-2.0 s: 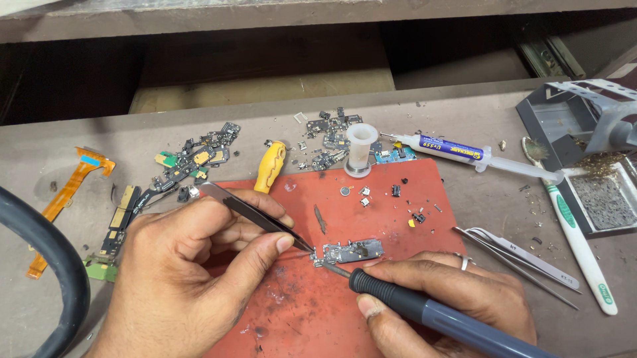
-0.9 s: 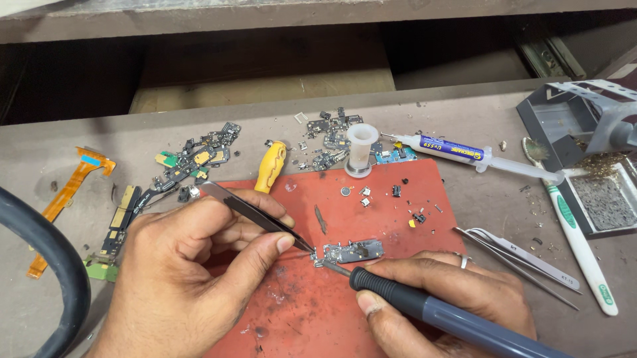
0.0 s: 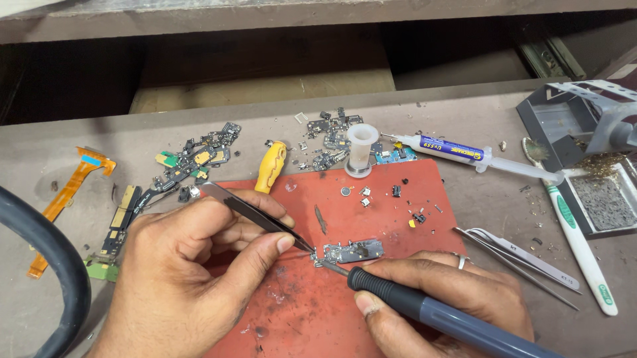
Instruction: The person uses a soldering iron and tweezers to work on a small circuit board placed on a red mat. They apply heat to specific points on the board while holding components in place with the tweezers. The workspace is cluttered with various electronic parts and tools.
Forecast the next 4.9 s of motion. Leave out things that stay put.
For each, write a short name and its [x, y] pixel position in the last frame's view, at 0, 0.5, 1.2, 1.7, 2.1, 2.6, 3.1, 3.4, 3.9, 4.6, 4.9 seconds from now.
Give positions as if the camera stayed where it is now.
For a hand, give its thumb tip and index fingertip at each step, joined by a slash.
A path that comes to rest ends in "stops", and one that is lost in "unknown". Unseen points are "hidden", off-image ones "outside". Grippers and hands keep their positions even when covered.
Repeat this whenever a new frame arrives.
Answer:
blue and black soldering iron: [429, 311] [429, 312] [433, 311] [431, 309] [429, 310] [428, 310] [428, 311] [428, 311] [428, 310] [434, 311] [446, 308]
right hand: [370, 299]/[370, 268] [371, 303]/[370, 270] [372, 299]/[374, 266] [371, 299]/[373, 264] [371, 298]/[373, 265] [372, 300]/[371, 267] [371, 300]/[371, 267] [370, 299]/[372, 266] [370, 299]/[372, 266] [372, 296]/[374, 266] [384, 288]/[386, 257]

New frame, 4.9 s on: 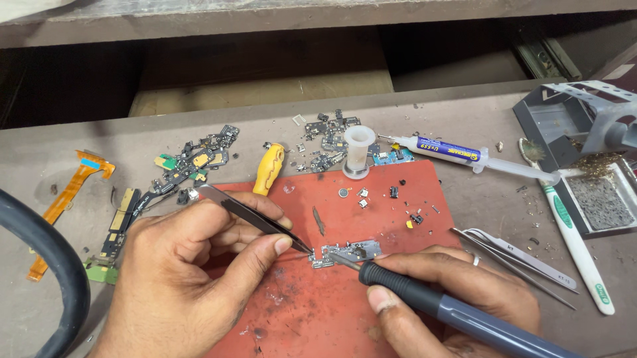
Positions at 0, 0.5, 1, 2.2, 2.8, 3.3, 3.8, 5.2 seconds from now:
black tweezers: [253, 219] [259, 220] [271, 230] [277, 230] [277, 231] [278, 231] [279, 231] [291, 227]
blue and black soldering iron: [445, 310] [474, 306] [482, 303] [443, 320] [441, 323] [441, 322] [443, 322] [513, 305]
left hand: [275, 245]/[265, 239] [281, 244]/[271, 233] [289, 256]/[272, 261] [292, 257]/[270, 265] [292, 257]/[270, 265] [294, 259]/[272, 266] [294, 259]/[273, 267] [307, 258]/[305, 241]
right hand: [383, 290]/[385, 259] [410, 276]/[413, 250] [409, 280]/[419, 252] [382, 300]/[385, 273] [380, 302]/[382, 272] [382, 301]/[384, 274] [382, 298]/[383, 271] [437, 276]/[441, 248]

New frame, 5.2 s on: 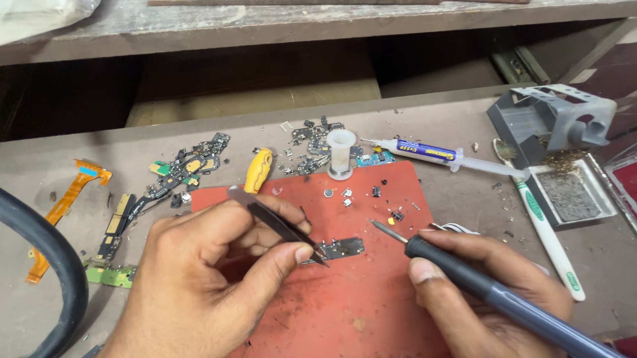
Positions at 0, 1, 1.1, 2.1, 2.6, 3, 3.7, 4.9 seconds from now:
black tweezers: [280, 225] [316, 183] [317, 183] [328, 177] [302, 204] [275, 209] [285, 211] [288, 214]
blue and black soldering iron: [493, 293] [491, 299] [491, 299] [497, 300] [497, 301] [472, 299] [446, 309] [452, 308]
small dark gray circuit board: [332, 250] [328, 251] [328, 251] [336, 234] [337, 246] stops
left hand: [295, 254]/[293, 238] [328, 206]/[319, 201] [326, 208]/[317, 202] [336, 206]/[339, 184] [316, 231]/[308, 218] [290, 231]/[286, 226] [297, 235]/[295, 221] [304, 237]/[304, 217]
right hand: [422, 270]/[425, 243] [415, 263]/[418, 239] [416, 264]/[420, 238] [426, 265]/[431, 238] [426, 263]/[428, 236] [406, 273]/[410, 248] [386, 293]/[390, 262] [388, 291]/[392, 262]

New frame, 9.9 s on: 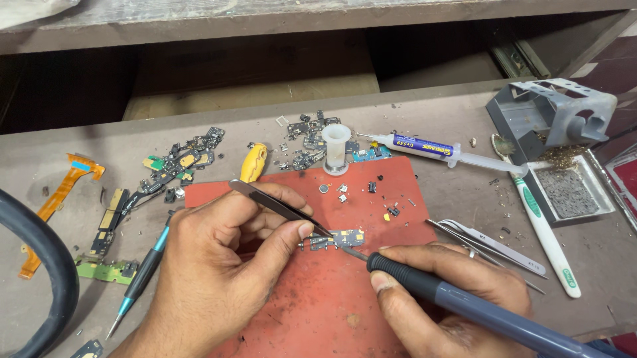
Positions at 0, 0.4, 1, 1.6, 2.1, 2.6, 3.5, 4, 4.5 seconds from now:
blue and black soldering iron: [446, 297] [444, 298] [443, 297] [445, 294] [442, 295] [442, 296] [433, 293] stops
right hand: [386, 285]/[390, 255] [385, 287]/[386, 256] [383, 286]/[386, 255] [384, 282]/[389, 249] [381, 284]/[387, 251] [384, 287]/[385, 256] [370, 280]/[373, 250] stops

